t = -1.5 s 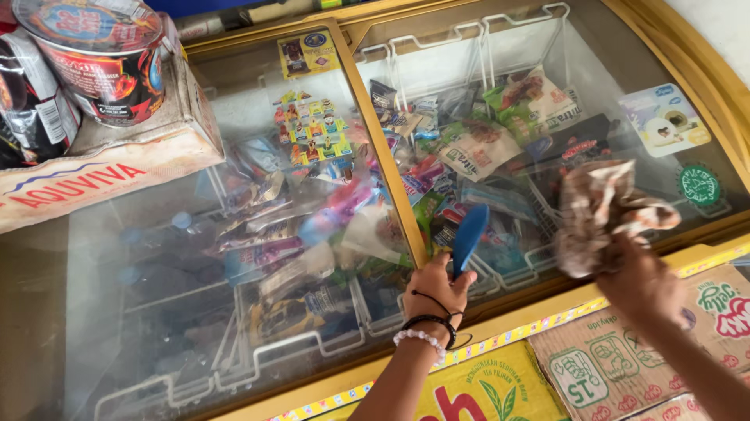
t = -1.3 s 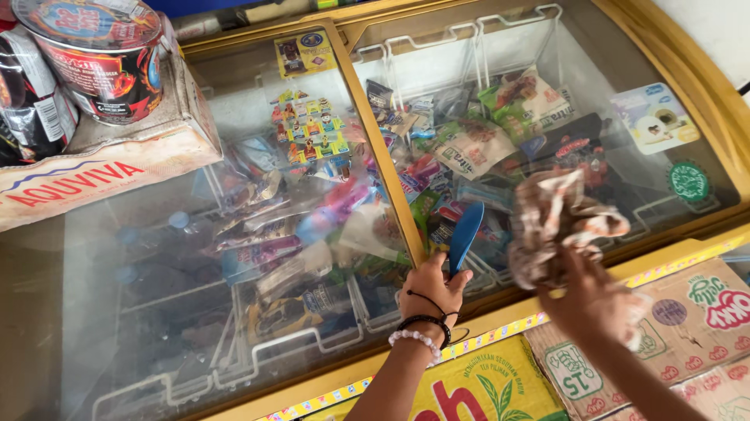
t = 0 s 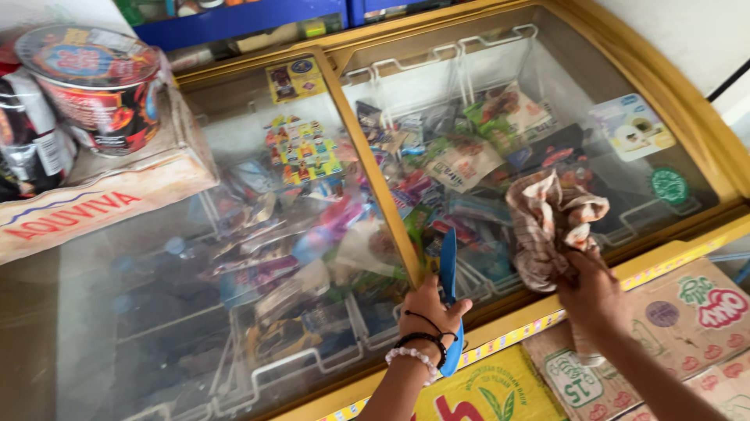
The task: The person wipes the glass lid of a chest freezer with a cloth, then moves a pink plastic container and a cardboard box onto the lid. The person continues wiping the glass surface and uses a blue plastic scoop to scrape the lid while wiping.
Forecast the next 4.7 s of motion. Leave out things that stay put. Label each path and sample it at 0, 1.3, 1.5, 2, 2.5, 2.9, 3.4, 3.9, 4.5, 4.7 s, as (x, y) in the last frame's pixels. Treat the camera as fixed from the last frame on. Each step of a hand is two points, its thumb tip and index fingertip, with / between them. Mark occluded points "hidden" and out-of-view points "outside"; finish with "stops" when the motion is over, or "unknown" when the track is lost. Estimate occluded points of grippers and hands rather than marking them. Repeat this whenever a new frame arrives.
white and orange patterned cloth: (553, 228) (606, 209) (628, 195) (673, 160) (658, 183) (679, 173) (699, 158) (708, 157) (717, 154) (710, 152)
blue plastic scoop: (449, 287) (492, 267) (494, 264) (505, 262) (512, 254) (522, 254) (550, 237) (599, 222) (613, 216) (617, 220)
left hand: (470, 302)/(445, 291) (512, 282)/(485, 263) (512, 283)/(481, 261) (522, 282)/(491, 262) (528, 278)/(501, 263) (536, 280)/(505, 263) (558, 258)/(530, 247) (604, 241)/(579, 233) (620, 235)/(598, 231) (621, 239)/(601, 241)
right hand: (560, 276)/(565, 249) (615, 261)/(622, 234) (634, 240)/(639, 218) (652, 213)/(661, 197) (658, 227)/(673, 214) (667, 215)/(679, 199) (701, 196)/(718, 164) (716, 201)/(733, 167) (725, 189)/(741, 167) (716, 192)/(736, 165)

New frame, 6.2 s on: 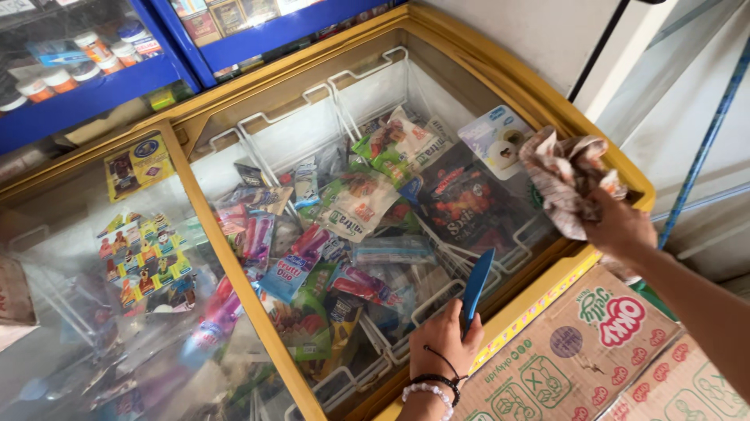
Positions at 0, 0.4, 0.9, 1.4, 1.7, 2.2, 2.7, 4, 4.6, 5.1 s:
white and orange patterned cloth: (568, 181) (544, 201) (581, 170) (579, 172) (559, 190) (512, 232) (476, 273) (311, 403) (292, 369) (247, 276)
blue plastic scoop: (473, 295) (476, 294) (478, 292) (479, 292) (479, 293) (471, 297) (431, 318) outside (240, 404) (214, 313)
left hand: (477, 315)/(462, 318) (481, 315)/(465, 316) (484, 313)/(467, 312) (482, 315)/(469, 319) (482, 313)/(468, 317) (477, 320)/(459, 315) (438, 344)/(425, 344) outside outside (234, 342)/(223, 337)
right hand: (583, 225)/(592, 190) (557, 247)/(563, 220) (593, 206)/(612, 181) (597, 219)/(605, 176) (570, 235)/(576, 206) (528, 284)/(520, 258) (492, 339)/(477, 300) outside outside/(285, 399) (256, 323)/(247, 300)

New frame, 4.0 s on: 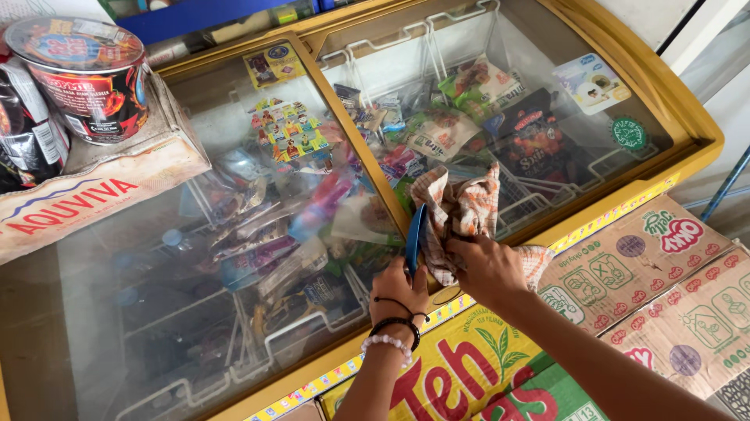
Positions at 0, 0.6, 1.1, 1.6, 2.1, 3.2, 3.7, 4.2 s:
white and orange patterned cloth: (461, 219) (445, 194) (405, 125) (415, 146) (461, 218) (465, 234) (458, 248) (442, 256)
blue plastic scoop: (414, 246) (400, 217) (371, 154) (387, 175) (426, 232) (374, 261) (373, 262) (365, 273)
left hand: (425, 268)/(411, 275) (413, 239)/(400, 244) (388, 177)/(373, 177) (400, 198)/(382, 195) (435, 262)/(413, 254) (387, 287)/(373, 288) (370, 282)/(361, 287) (358, 296)/(351, 292)
right hand: (461, 269)/(449, 243) (444, 238)/(435, 218) (406, 165)/(398, 148) (416, 193)/(414, 172) (469, 269)/(464, 247) (468, 286)/(476, 263) (433, 306)/(452, 276) (420, 312)/(439, 304)

